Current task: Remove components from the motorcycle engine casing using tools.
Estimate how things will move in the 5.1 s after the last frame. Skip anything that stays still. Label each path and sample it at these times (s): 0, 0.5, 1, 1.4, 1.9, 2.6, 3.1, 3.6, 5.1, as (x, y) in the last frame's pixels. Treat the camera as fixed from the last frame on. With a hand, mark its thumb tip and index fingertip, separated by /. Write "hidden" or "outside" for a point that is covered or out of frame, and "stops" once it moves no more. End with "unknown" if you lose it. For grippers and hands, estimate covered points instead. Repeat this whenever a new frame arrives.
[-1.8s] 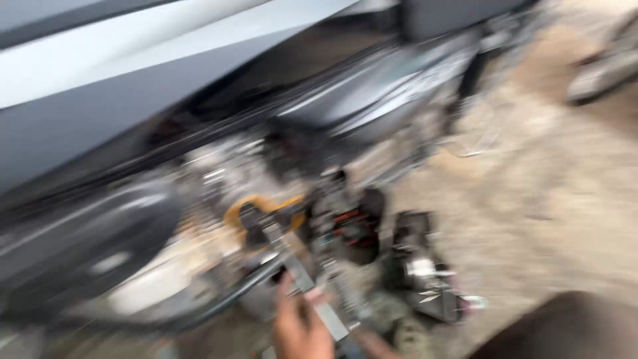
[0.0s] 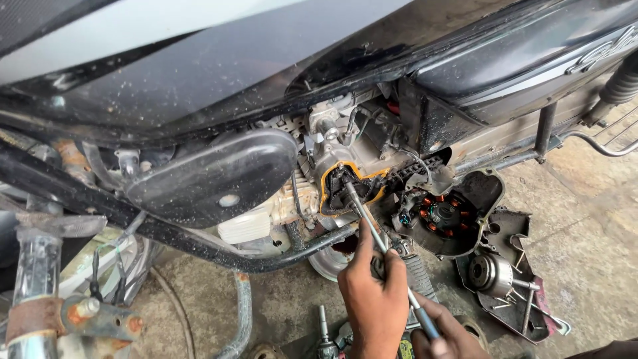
T-handle socket wrench: (401, 277) (410, 272) (403, 276) (410, 328) (387, 291) (391, 272) (388, 266) (386, 260) (377, 336)
left hand: (391, 255)/(366, 217) (447, 297)/(427, 270) unknown

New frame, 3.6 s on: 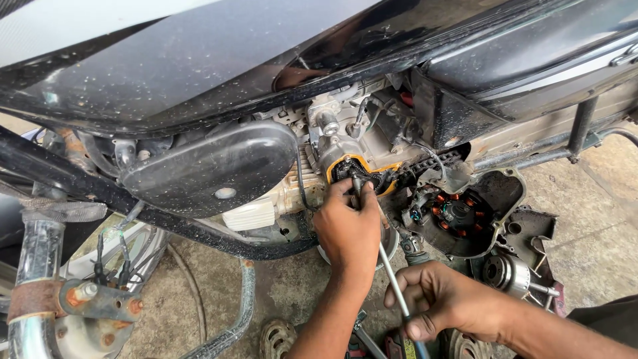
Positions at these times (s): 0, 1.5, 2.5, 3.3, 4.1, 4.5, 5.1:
T-handle socket wrench: (394, 280) (381, 341) (404, 318) stops
small dark metal engine part: hidden (336, 255) (433, 332) (434, 306) (395, 242) (370, 199) (378, 269)
dirty grey-brown rag: hidden hidden hidden hidden (390, 262) (356, 235) (299, 235)
left hand: (370, 186)/(358, 184) (342, 244)/(335, 243) (445, 333)/(431, 331) (461, 330)/(451, 332) (383, 256)/(368, 254) (346, 229)/(345, 213) (312, 249)/(293, 225)
right hand: (412, 334)/(396, 315) outside/(398, 344) (509, 278)/(505, 282) (579, 227)/(566, 231) (415, 255)/(402, 245) (369, 218)/(362, 190) (385, 268)/(368, 219)

